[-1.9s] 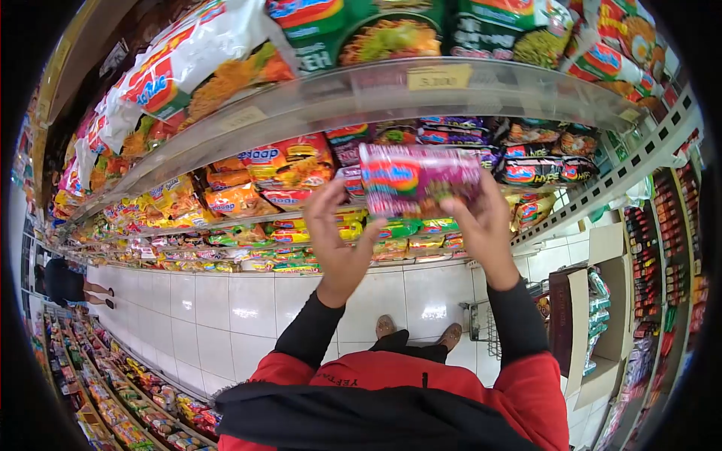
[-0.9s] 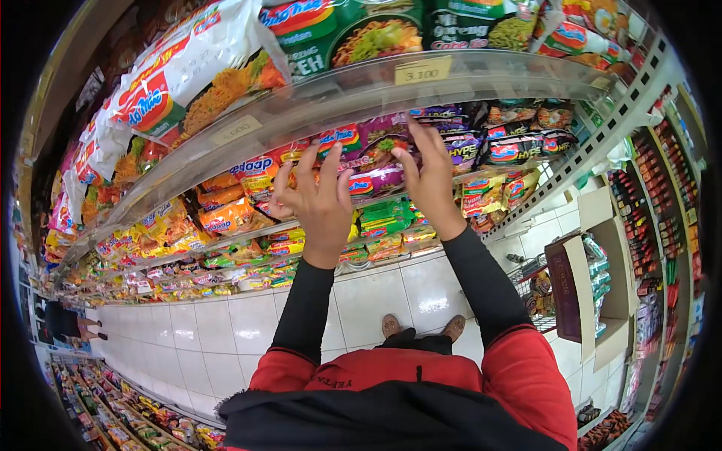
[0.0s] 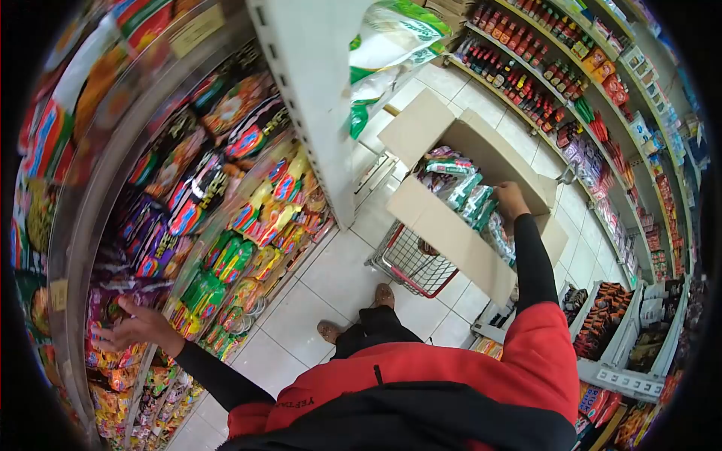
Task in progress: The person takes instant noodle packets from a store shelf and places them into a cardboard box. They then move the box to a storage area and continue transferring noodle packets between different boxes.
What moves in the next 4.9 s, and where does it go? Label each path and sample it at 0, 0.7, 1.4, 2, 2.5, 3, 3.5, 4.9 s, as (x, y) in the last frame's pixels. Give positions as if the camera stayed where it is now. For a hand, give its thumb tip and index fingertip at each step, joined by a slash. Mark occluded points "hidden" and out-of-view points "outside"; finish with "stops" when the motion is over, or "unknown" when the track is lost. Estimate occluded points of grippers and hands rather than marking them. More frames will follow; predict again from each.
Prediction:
purple Indomie noodle packet: hidden hidden (234, 338) (131, 249) (108, 253) hidden hidden hidden
left hand: (121, 290)/(93, 325) (118, 310)/(98, 346) (227, 353)/(196, 301) (139, 317)/(111, 308) (140, 311)/(111, 305) (144, 307)/(117, 302) (147, 309)/(120, 303) (140, 285)/(111, 320)
right hand: (494, 187)/(497, 183) (474, 192)/(480, 192) (303, 333)/(272, 308) (128, 257)/(126, 226) (107, 257)/(102, 234) (80, 189)/(80, 176) (85, 200)/(85, 184) (459, 158)/(456, 167)

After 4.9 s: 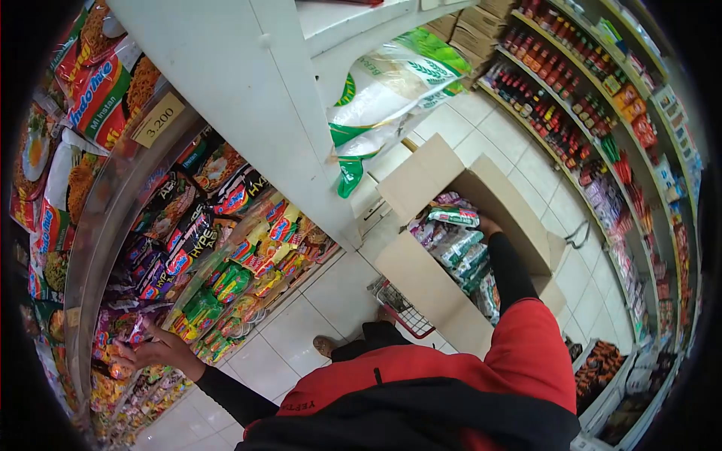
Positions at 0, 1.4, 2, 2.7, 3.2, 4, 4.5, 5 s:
purple Indomie noodle packet: hidden (279, 348) (135, 287) hidden hidden hidden hidden hidden
left hand: (142, 315)/(117, 341) (264, 366)/(236, 320) (136, 333)/(118, 330) (140, 321)/(121, 320) (143, 321)/(123, 318) (144, 330)/(126, 322) (133, 328)/(113, 336) (142, 353)/(123, 362)
right hand: (466, 208)/(463, 214) (325, 344)/(326, 287) (142, 300)/(132, 273) (90, 287)/(82, 275) (75, 258)/(69, 244) (410, 292)/(409, 276) (462, 200)/(460, 200) (453, 204)/(455, 204)

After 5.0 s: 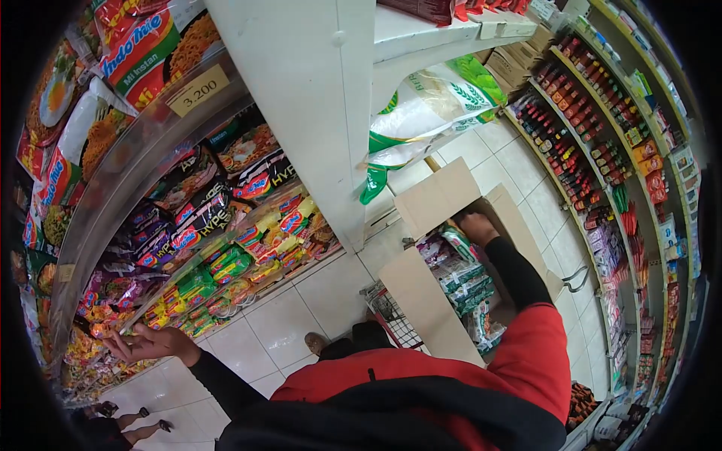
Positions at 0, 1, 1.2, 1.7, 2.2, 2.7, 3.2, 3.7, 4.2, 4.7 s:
purple Indomie noodle packet: hidden (274, 323) (194, 325) (134, 238) (115, 224) hidden hidden hidden hidden hidden
shopping cart with red trim: (393, 316) (393, 316) (393, 316) (393, 316) (393, 316) (393, 316) (393, 316) (393, 316) (393, 316) (413, 298)
left hand: (132, 323)/(110, 329) (256, 325)/(253, 297) (173, 330)/(166, 306) (118, 290)/(104, 284) (120, 282)/(109, 278) (121, 282)/(113, 276) (134, 283)/(118, 277) (148, 333)/(137, 329) (250, 350)/(257, 348) (280, 341)/(284, 328)
right hand: (462, 227)/(464, 228) (295, 344)/(297, 272) (214, 327)/(212, 282) (131, 254)/(133, 219) (120, 236)/(114, 223) (96, 264)/(89, 248) (96, 273)/(95, 260) (123, 305)/(111, 279) (342, 366)/(362, 366) (377, 340)/(389, 324)

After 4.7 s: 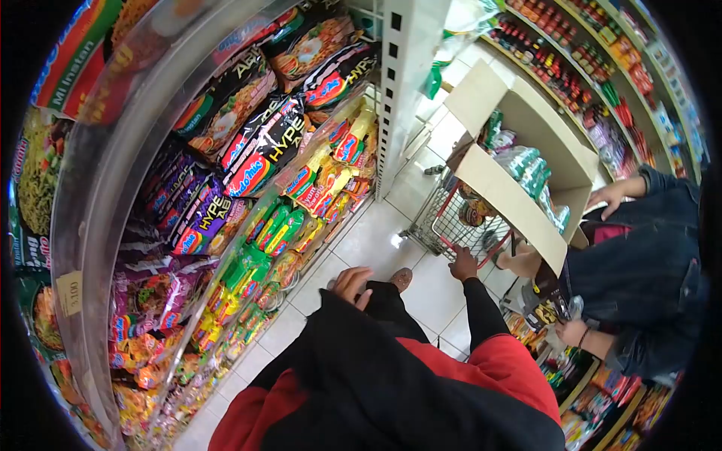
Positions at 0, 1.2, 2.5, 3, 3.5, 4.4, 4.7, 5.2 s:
large open cardboard box: (525, 163) (525, 163) (525, 163) (525, 163) (525, 163) (525, 163) (508, 221) (530, 150)
shopping cart with red trim: (465, 216) (437, 257) (407, 282) (407, 273) (410, 261) (408, 227) (423, 198) (531, 228)
left hand: (369, 292)/(371, 274) (347, 318)/(344, 305) (376, 382)/(364, 376) (255, 280)/(215, 250) (236, 206)/(225, 201) (258, 226)/(242, 217) (359, 298)/(342, 269) (529, 218)/(528, 189)
right hand: (449, 267)/(455, 246) (413, 294)/(417, 290) (584, 315)/(593, 313) (551, 366)/(560, 373) (523, 388)/(530, 399) (527, 357)/(537, 369) (556, 312)/(567, 318) (592, 225)/(600, 229)

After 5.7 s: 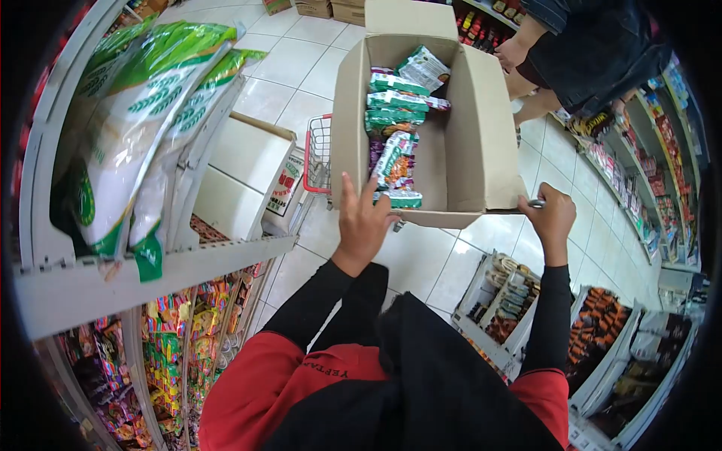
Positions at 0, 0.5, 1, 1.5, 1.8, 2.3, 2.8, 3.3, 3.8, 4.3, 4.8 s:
large open cardboard box: (420, 124) (402, 35) outside outside outside outside outside outside outside outside outside
shopping cart with red trim: (325, 158) (320, 109) (398, 53) (328, 17) (289, 3) (244, 13) outside outside outside outside outside
bunch of green noodle packets: (396, 106) (396, 106) (396, 106) (396, 106) (396, 106) (396, 106) (396, 106) (396, 106) (396, 106) (396, 106) outside
left hand: (395, 219)/(383, 203) (393, 104)/(377, 87) (299, 25)/(299, 16) outside outside outside outside outside outside outside outside
right hand: (522, 197)/(543, 204) (499, 78)/(517, 81) outside outside outside outside outside outside outside outside outside

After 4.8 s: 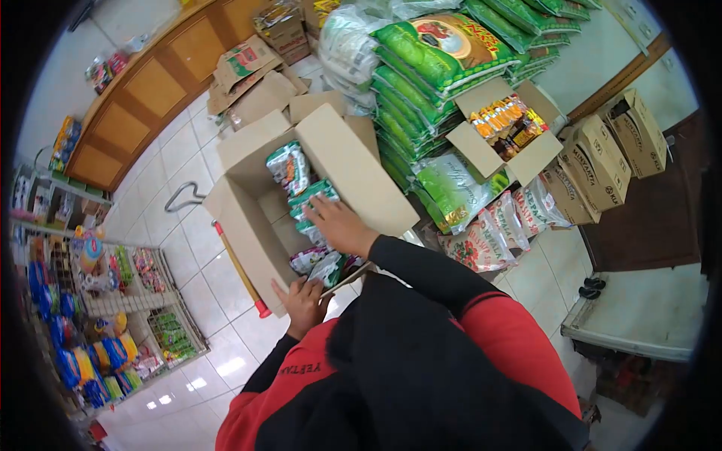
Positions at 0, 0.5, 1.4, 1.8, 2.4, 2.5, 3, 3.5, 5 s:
large open cardboard box: (305, 209) (306, 194) (306, 194) (309, 197) (307, 191) (305, 203) (306, 213) (297, 206) (297, 206)
bunch of green noodle packets: (314, 209) (324, 185) (529, 123) (498, 140) (491, 161) (493, 161) (500, 153) stops
green and white noodle packets: hidden hidden hidden hidden (312, 187) (312, 187) (312, 187) (319, 192) (491, 165)
left hand: (331, 295)/(322, 283) (328, 251)/(306, 232) (437, 122)/(420, 110) (372, 202)/(348, 203) (378, 193)/(355, 198) (374, 203)/(350, 209) (382, 206)/(353, 206) (325, 200)/(298, 182) (298, 198)/(276, 192)
right hand: (324, 225)/(310, 208) (338, 204)/(322, 174) (533, 135)/(532, 115) (501, 150)/(500, 133) (492, 156)/(493, 155) (496, 156)/(498, 153) (461, 147)/(458, 188) (511, 322)/(401, 364) (488, 155)/(488, 156)

